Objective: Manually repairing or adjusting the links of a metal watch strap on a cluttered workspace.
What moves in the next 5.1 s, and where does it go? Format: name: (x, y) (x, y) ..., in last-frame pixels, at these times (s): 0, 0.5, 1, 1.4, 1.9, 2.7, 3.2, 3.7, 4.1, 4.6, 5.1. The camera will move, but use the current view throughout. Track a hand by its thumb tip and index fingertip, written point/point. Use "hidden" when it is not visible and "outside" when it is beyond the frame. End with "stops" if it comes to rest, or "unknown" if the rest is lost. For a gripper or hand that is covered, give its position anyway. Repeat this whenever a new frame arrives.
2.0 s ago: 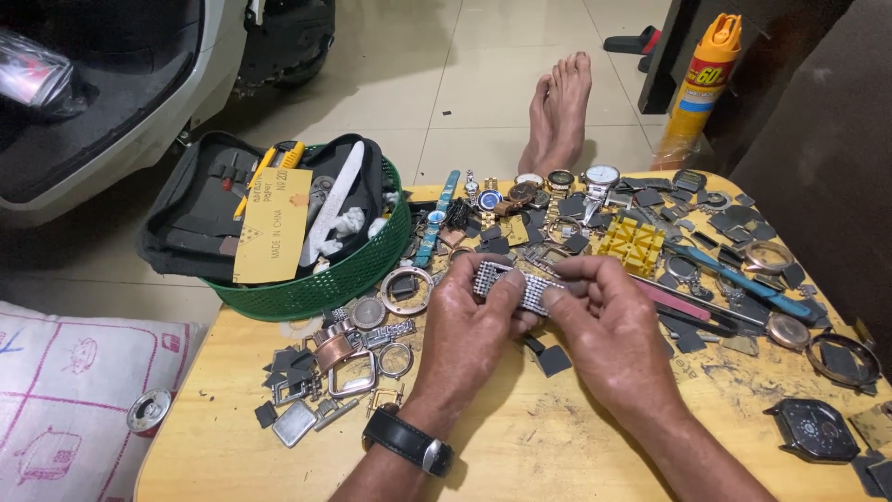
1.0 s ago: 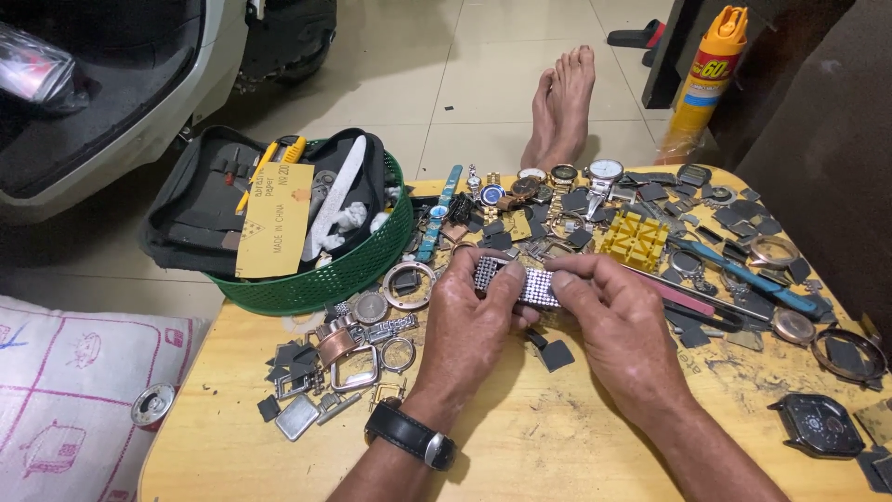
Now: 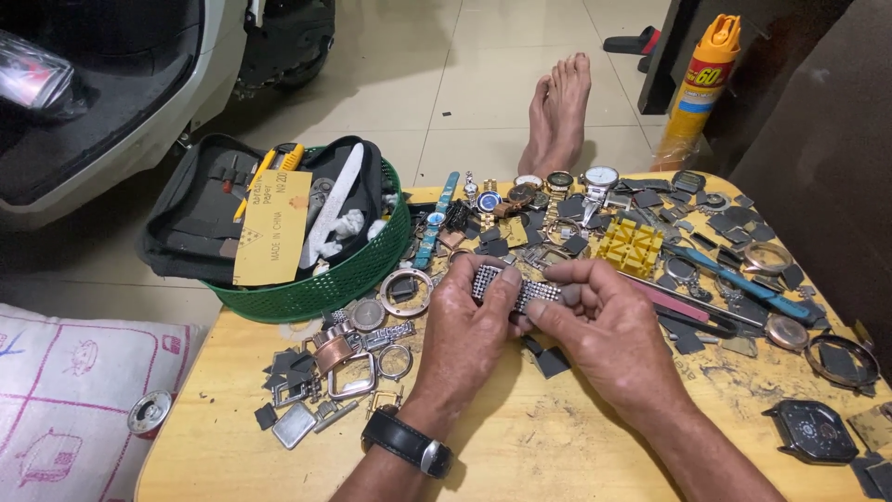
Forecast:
silver metal link watch strap: (519, 290) (513, 287) (521, 289) (527, 294) (529, 300) (529, 291) (529, 309) (533, 298) stops
left hand: (517, 278)/(513, 272) (526, 280)/(528, 269) (520, 291)/(525, 264) (522, 293)/(523, 266) (529, 292)/(529, 278) (525, 290)/(525, 274) (524, 287)/(529, 289) (517, 281)/(523, 284) stops
right hand: (540, 319)/(547, 279) (540, 304)/(542, 286) (540, 313)/(541, 294) (553, 303)/(548, 283) (552, 303)/(540, 284) (536, 315)/(540, 285) (545, 307)/(549, 284) (539, 327)/(541, 278) (536, 319)/(538, 286) (537, 316)/(544, 275) (552, 313)/(553, 274)

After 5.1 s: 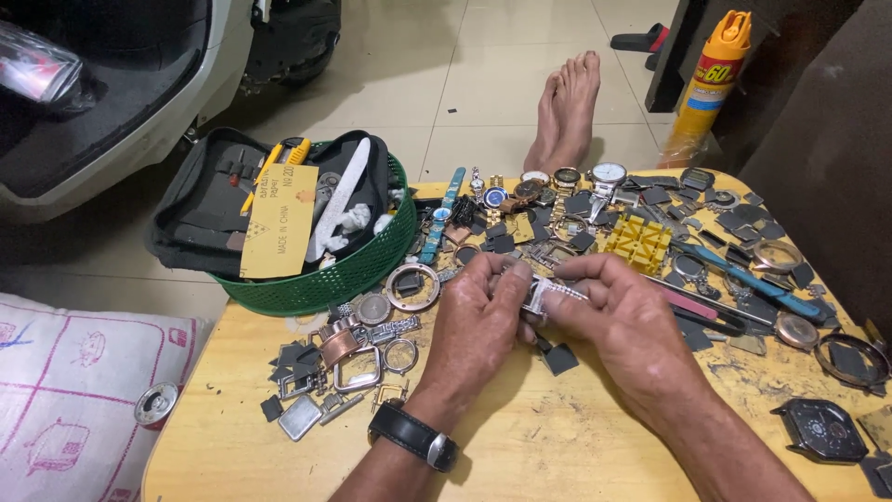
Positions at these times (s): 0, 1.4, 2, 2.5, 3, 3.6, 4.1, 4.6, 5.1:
right hand: (557, 309)/(558, 270) (549, 315)/(548, 270) (545, 318)/(545, 275) (560, 300)/(553, 273) (548, 320)/(546, 278) (548, 318)/(545, 276) (554, 310)/(551, 281) (556, 313)/(552, 274) (568, 291)/(566, 270)

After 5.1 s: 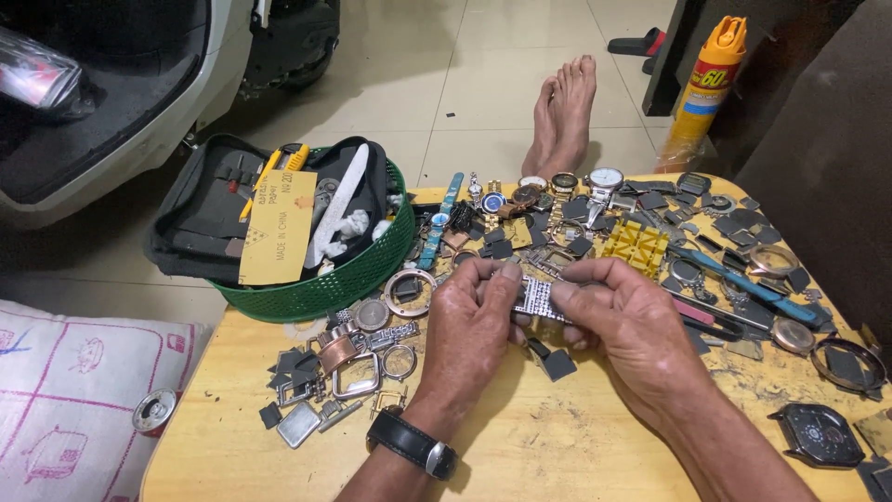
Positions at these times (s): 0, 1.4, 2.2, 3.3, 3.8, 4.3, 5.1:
silver metal link watch strap: (534, 297) (532, 301) (531, 287) (532, 297) (535, 319) (548, 317) (533, 304)
left hand: (517, 275)/(521, 281) (517, 277)/(523, 283) (547, 300)/(524, 268) (519, 285)/(519, 269) (523, 283)/(533, 286) (534, 289)/(538, 291) (522, 282)/(524, 284)
right hand: (566, 297)/(564, 276) (556, 298)/(559, 280) (575, 295)/(574, 261) (561, 292)/(557, 275) (549, 297)/(549, 289) (557, 288)/(557, 279) (556, 302)/(554, 277)

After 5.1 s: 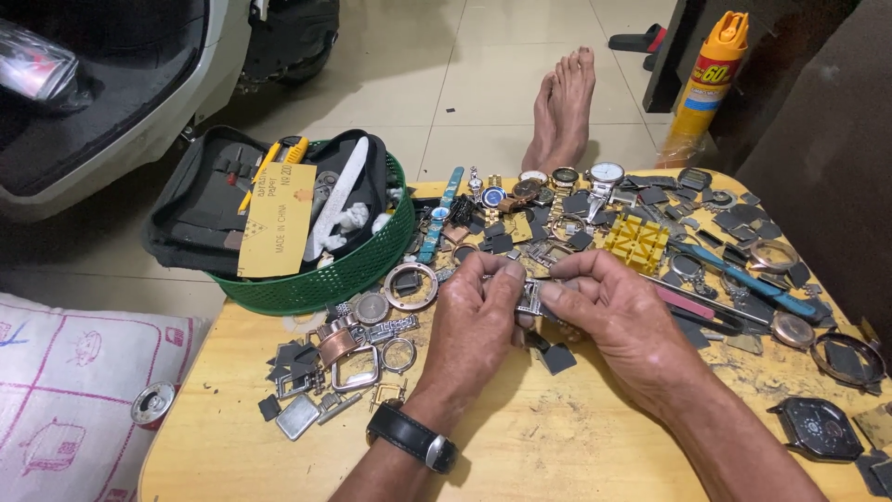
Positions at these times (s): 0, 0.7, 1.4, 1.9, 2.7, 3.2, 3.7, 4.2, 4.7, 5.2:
silver metal link watch strap: (532, 297) (529, 289) (525, 283) (524, 276) (520, 280) (530, 291) (531, 296) (533, 297) (532, 294) (535, 303)
left hand: (521, 275)/(523, 277) (502, 264)/(508, 267) (539, 293)/(513, 255) (531, 294)/(515, 257) (530, 299)/(531, 265) (534, 298)/(540, 282) (534, 296)/(540, 283) (535, 301)/(544, 285) (534, 299)/(538, 284) (532, 302)/(547, 293)
right hand: (556, 295)/(553, 270) (569, 295)/(567, 264) (571, 285)/(563, 264) (569, 283)/(571, 265) (553, 288)/(559, 262) (564, 283)/(570, 259) (560, 286)/(568, 263) (566, 291)/(568, 268) (557, 307)/(550, 282) (561, 302)/(553, 277)

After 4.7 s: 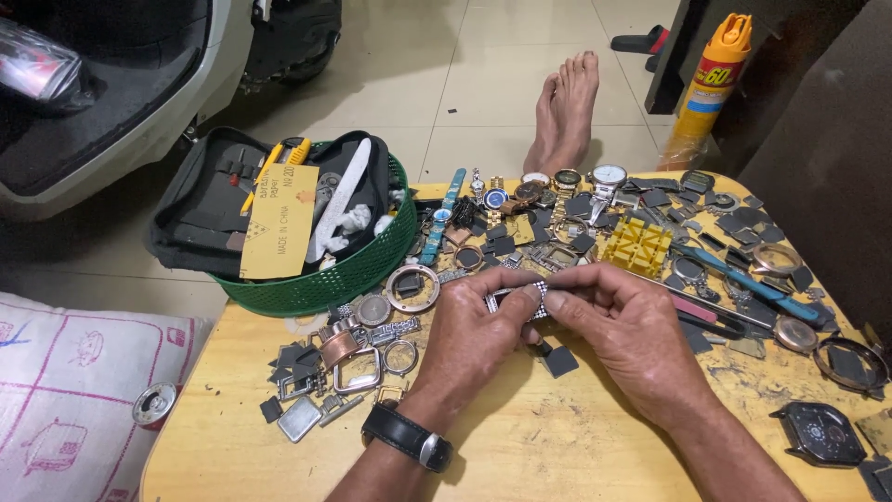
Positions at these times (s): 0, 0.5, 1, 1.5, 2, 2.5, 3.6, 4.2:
silver metal link watch strap: (532, 297) (535, 305) (536, 307) (538, 317) (536, 311) (537, 312) (546, 307) (541, 303)
left hand: (535, 302)/(538, 287) (532, 305)/(547, 296) (530, 304)/(532, 283) (536, 308)/(533, 294) (530, 304)/(530, 289) (533, 306)/(532, 289) (576, 335)/(552, 293) (529, 287)/(538, 316)
right hand: (557, 310)/(550, 285) (561, 305)/(554, 280) (560, 316)/(555, 281) (559, 299)/(555, 282) (560, 308)/(553, 293) (560, 314)/(556, 277) (581, 287)/(567, 272) (576, 294)/(560, 276)

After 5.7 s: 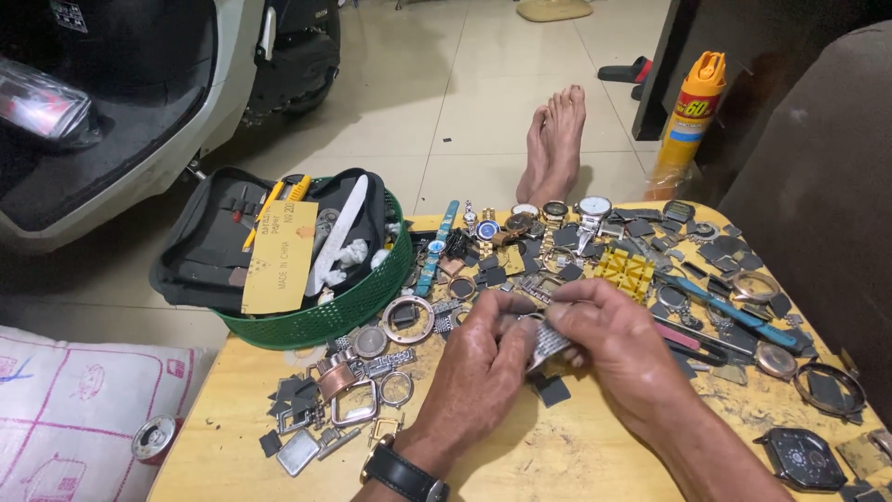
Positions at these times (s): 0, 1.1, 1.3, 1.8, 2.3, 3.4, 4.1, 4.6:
silver metal link watch strap: (545, 337) (533, 331) (532, 331) (530, 336) (530, 340) (529, 329) (521, 333) (517, 334)
left hand: (528, 329)/(534, 314) (522, 329)/(536, 323) (522, 330)/(534, 319) (521, 324)/(528, 337) (529, 343)/(531, 306) (524, 335)/(529, 315) (531, 343)/(527, 304) (542, 346)/(534, 329)
right hand: (555, 314)/(552, 298) (555, 335)/(543, 296) (555, 334)/(547, 305) (547, 337)/(545, 319) (552, 330)/(553, 309) (551, 336)/(558, 294) (554, 330)/(557, 291) (553, 337)/(547, 318)

